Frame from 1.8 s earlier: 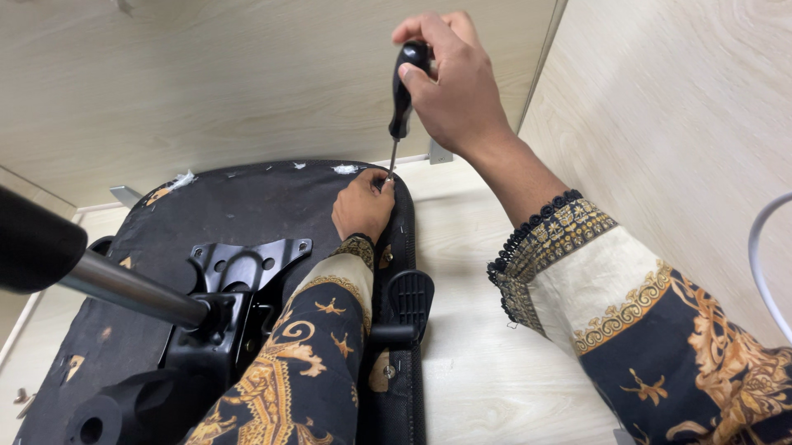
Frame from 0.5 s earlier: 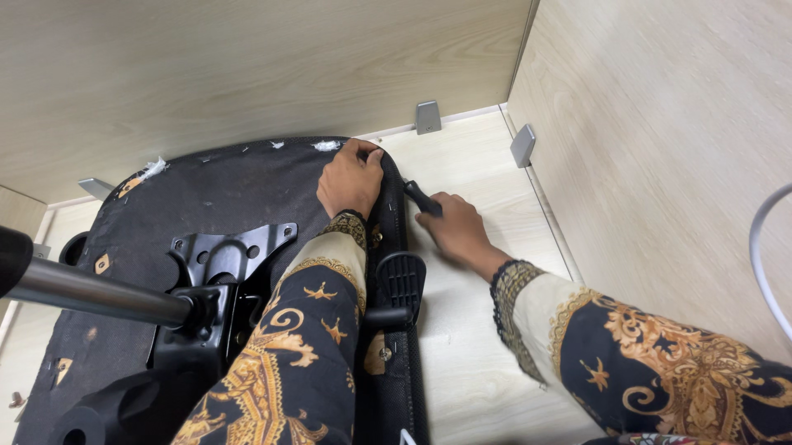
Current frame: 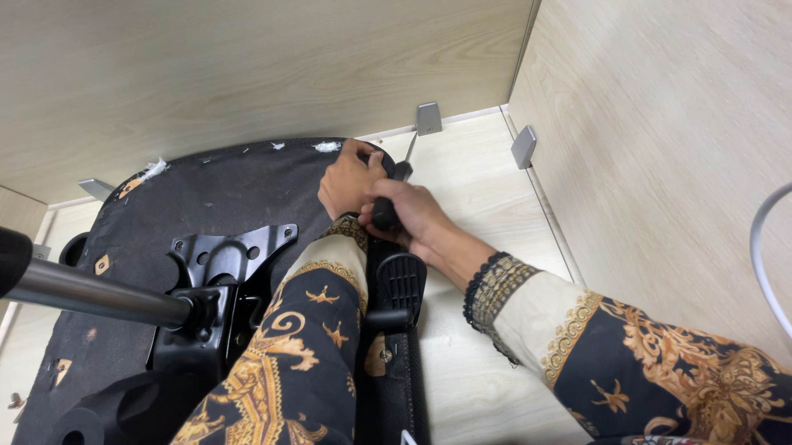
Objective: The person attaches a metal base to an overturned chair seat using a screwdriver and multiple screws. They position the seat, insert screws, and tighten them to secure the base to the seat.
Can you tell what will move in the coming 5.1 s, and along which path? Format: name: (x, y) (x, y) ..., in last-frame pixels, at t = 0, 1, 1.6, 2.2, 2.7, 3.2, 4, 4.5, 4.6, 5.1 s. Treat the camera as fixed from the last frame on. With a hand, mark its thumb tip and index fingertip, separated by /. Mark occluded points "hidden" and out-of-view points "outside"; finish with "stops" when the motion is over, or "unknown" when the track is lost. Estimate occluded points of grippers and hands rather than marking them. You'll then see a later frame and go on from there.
right hand: (373, 191)/(372, 200) (368, 206)/(382, 206) stops

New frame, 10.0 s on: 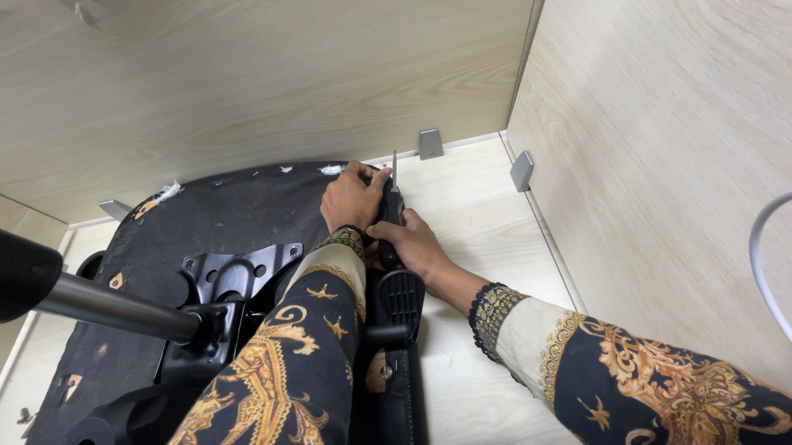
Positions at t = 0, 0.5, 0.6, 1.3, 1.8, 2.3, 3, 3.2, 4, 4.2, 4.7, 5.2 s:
black-handled screwdriver: (391, 208) (392, 208) (392, 208) (393, 208) (396, 207) (395, 208) (393, 209) (394, 210) (399, 210) (390, 215) (403, 231) (400, 227)
small metal screw: (374, 175) (374, 176) (374, 176) (374, 173) (377, 174) (374, 174) hidden hidden (308, 236) (297, 256) hidden hidden
left hand: (386, 173)/(369, 175) (387, 171)/(366, 180) (388, 172)/(366, 171) (381, 177)/(373, 171) (381, 178)/(377, 170) (391, 172)/(367, 170) (387, 170)/(369, 179) (380, 162)/(365, 176) (302, 208)/(305, 211) (297, 221)/(293, 231) (355, 273)/(343, 260) (374, 282)/(366, 258)
right hand: (371, 228)/(380, 221) (370, 228)/(378, 223) (372, 228)/(380, 223) (373, 229)/(384, 223) (375, 226)/(384, 224) (374, 226)/(382, 222) (373, 231)/(382, 225) (372, 230)/(382, 224) (390, 234)/(406, 217) (392, 232)/(415, 199) (389, 240)/(423, 209) (390, 220)/(412, 190)

